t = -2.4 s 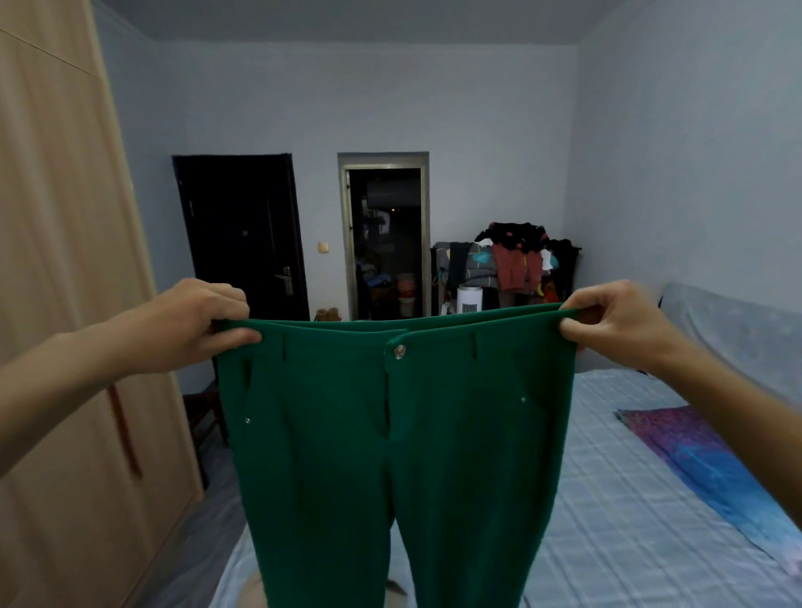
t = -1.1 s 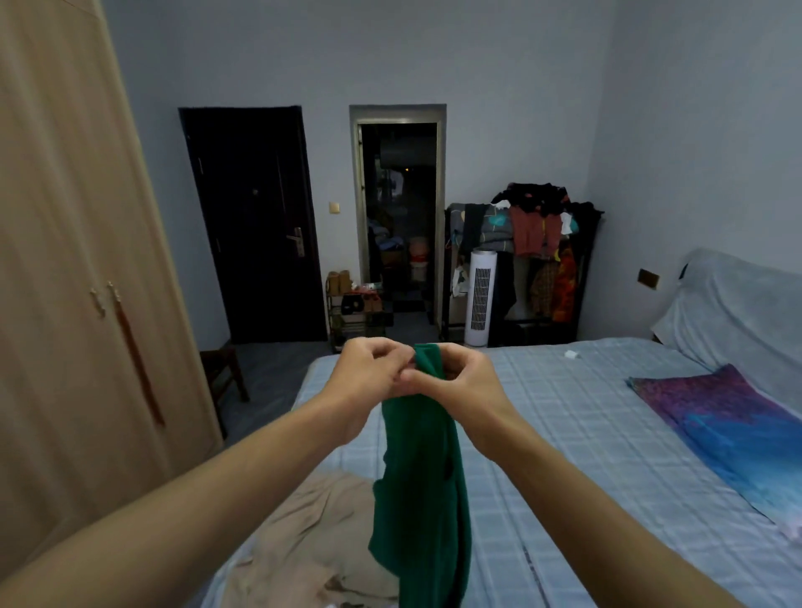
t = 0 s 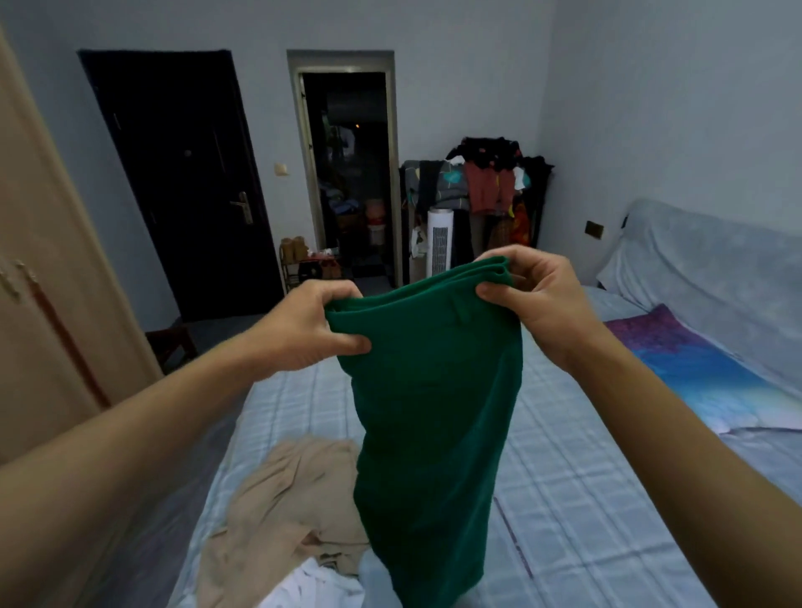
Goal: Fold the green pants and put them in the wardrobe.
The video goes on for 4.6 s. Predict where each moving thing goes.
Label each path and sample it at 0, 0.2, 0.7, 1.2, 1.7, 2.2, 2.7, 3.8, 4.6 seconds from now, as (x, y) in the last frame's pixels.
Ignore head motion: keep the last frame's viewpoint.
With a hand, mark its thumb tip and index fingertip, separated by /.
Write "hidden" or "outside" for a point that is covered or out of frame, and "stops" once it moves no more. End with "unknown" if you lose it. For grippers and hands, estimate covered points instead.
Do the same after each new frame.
green pants: (432, 426) (441, 426) (415, 432) (422, 284) (466, 500) outside outside outside outside
left hand: (368, 345)/(367, 323) (375, 338)/(372, 312) (373, 356)/(383, 332) (386, 241)/(376, 222) (412, 515)/(407, 498) outside outside outside/(430, 583) outside
right hand: (476, 292)/(476, 268) (489, 300)/(489, 280) (470, 333)/(470, 324) (472, 224)/(477, 212) (514, 486)/(520, 470) outside outside outside/(460, 583) outside

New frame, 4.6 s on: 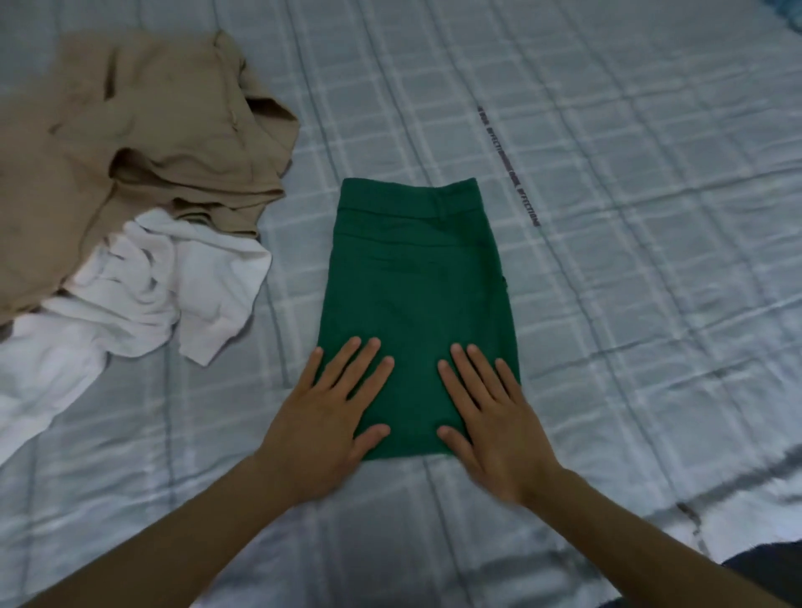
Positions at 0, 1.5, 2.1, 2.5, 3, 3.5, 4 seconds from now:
green pants: (417, 320) (410, 244) (411, 249) (402, 232) hidden hidden hidden
left hand: (389, 424)/(386, 361) (410, 242)/(404, 199) (382, 326)/(387, 261) (327, 284)/(350, 246) unknown
right hand: (439, 420)/(447, 362) (414, 240)/(423, 197) (448, 323)/(443, 261) (481, 271)/(456, 236) unknown

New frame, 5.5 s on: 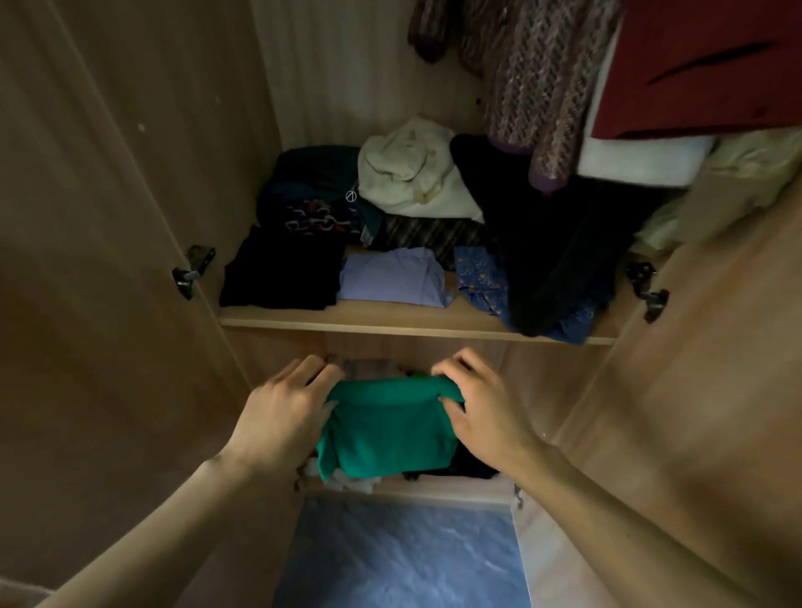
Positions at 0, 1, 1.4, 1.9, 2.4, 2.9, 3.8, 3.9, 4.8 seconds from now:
green pants: (390, 426) (379, 422) (383, 427) (359, 435) stops
left hand: (332, 413)/(337, 385) (358, 411)/(358, 407) (362, 416)/(364, 412) (338, 416)/(337, 406) (352, 443)/(348, 423) (354, 437)/(349, 421) (343, 402)/(338, 390) (340, 397)/(333, 387) (386, 418)/(377, 384)
right hand: (443, 401)/(432, 381) (402, 411)/(401, 403) (404, 417)/(402, 412) (378, 419)/(380, 404) (367, 441)/(371, 419) (367, 443)/(371, 421) (357, 396)/(365, 374) (358, 388)/(366, 366) (474, 412)/(491, 357)

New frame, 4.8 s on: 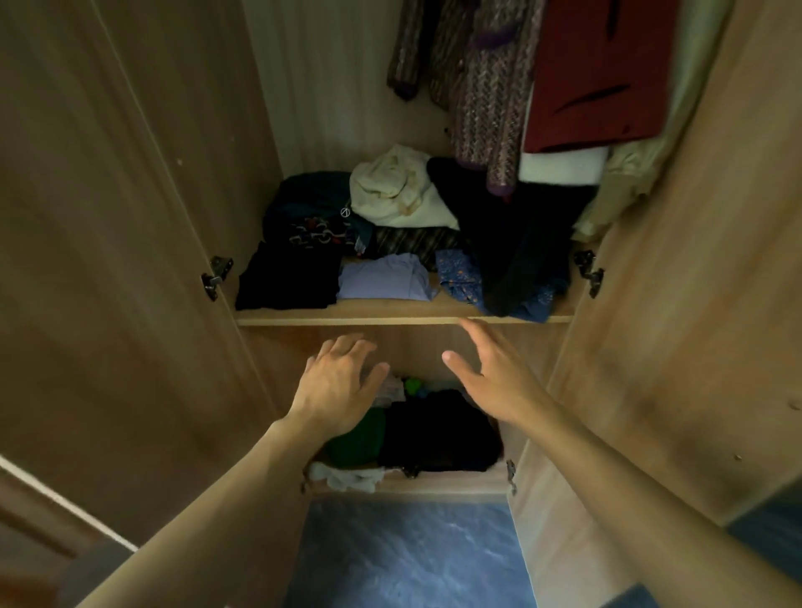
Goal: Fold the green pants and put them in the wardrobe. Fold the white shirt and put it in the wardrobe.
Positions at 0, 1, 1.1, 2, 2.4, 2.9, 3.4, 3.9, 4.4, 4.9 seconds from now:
left hand: (383, 363)/(375, 344) outside outside unknown
right hand: (447, 350)/(458, 314) outside outside unknown

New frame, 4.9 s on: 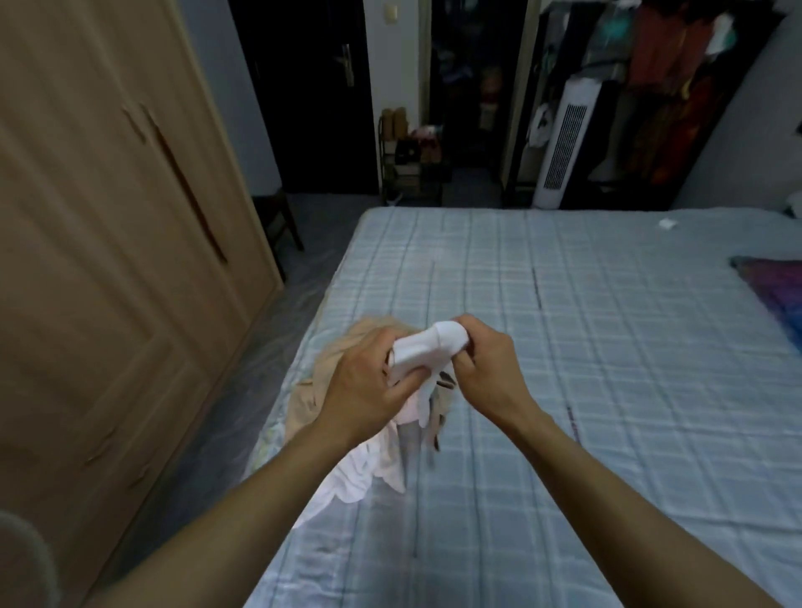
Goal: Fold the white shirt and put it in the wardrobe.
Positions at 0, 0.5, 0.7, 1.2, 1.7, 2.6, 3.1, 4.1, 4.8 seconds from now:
white shirt with black mandala print: (376, 451) (391, 467) (380, 441) (371, 450) (379, 436) (442, 475) (437, 500) (400, 486) (420, 513)
left hand: (426, 369)/(412, 344) (438, 385)/(414, 348) (382, 347)/(379, 368) (345, 212)/(352, 212) (326, 127)/(335, 129) (291, 271)/(288, 257) (468, 345)/(452, 340) (355, 337)/(339, 357) (400, 342)/(407, 355)
right hand: (458, 348)/(446, 342) (479, 292)/(462, 283) (446, 268)/(428, 254) (422, 310)/(410, 343) (394, 494)/(403, 480) (522, 262)/(487, 255) (448, 323)/(447, 320) (437, 320)/(427, 340) (410, 360)/(415, 376)

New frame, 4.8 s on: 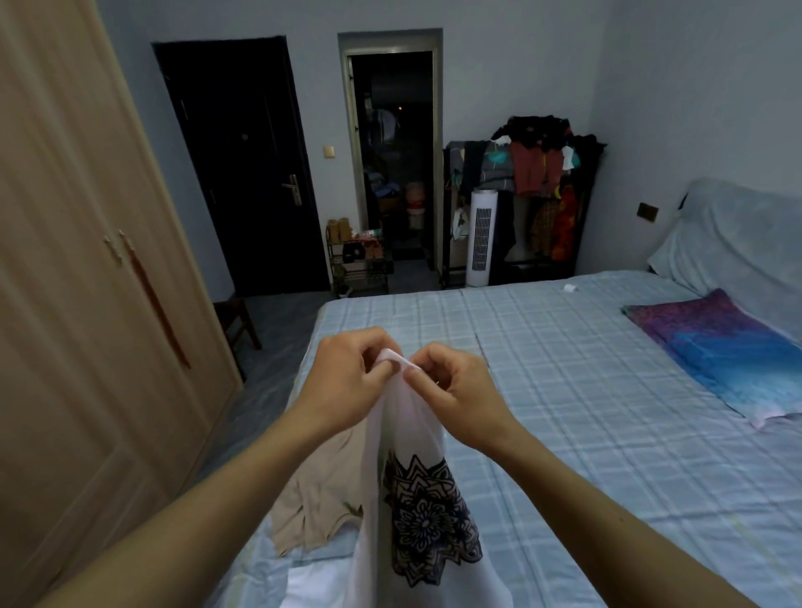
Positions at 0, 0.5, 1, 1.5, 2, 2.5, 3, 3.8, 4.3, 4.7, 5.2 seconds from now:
white shirt with black mandala print: (420, 508) (352, 486) (319, 476) (388, 354) (412, 402) (385, 430) (362, 411) (388, 439) (382, 446) (380, 443) (366, 379)
left hand: (395, 360)/(401, 365) (322, 325)/(328, 324) (223, 324)/(235, 321) (233, 196)/(229, 198) (287, 227)/(287, 227) (283, 236)/(282, 233) (282, 244)/(279, 245) (292, 314)/(255, 312) (285, 331)/(272, 321) (280, 326)/(265, 311) (352, 195)/(332, 181)
right hand: (403, 367)/(407, 377) (374, 448)/(372, 443) (416, 345)/(431, 350) (476, 155)/(485, 154) (496, 248)/(513, 235) (465, 379)/(459, 279) (465, 319)/(450, 321) (481, 309)/(501, 306) (475, 332)/(490, 321) (476, 317)/(472, 288) (389, 189)/(384, 177)

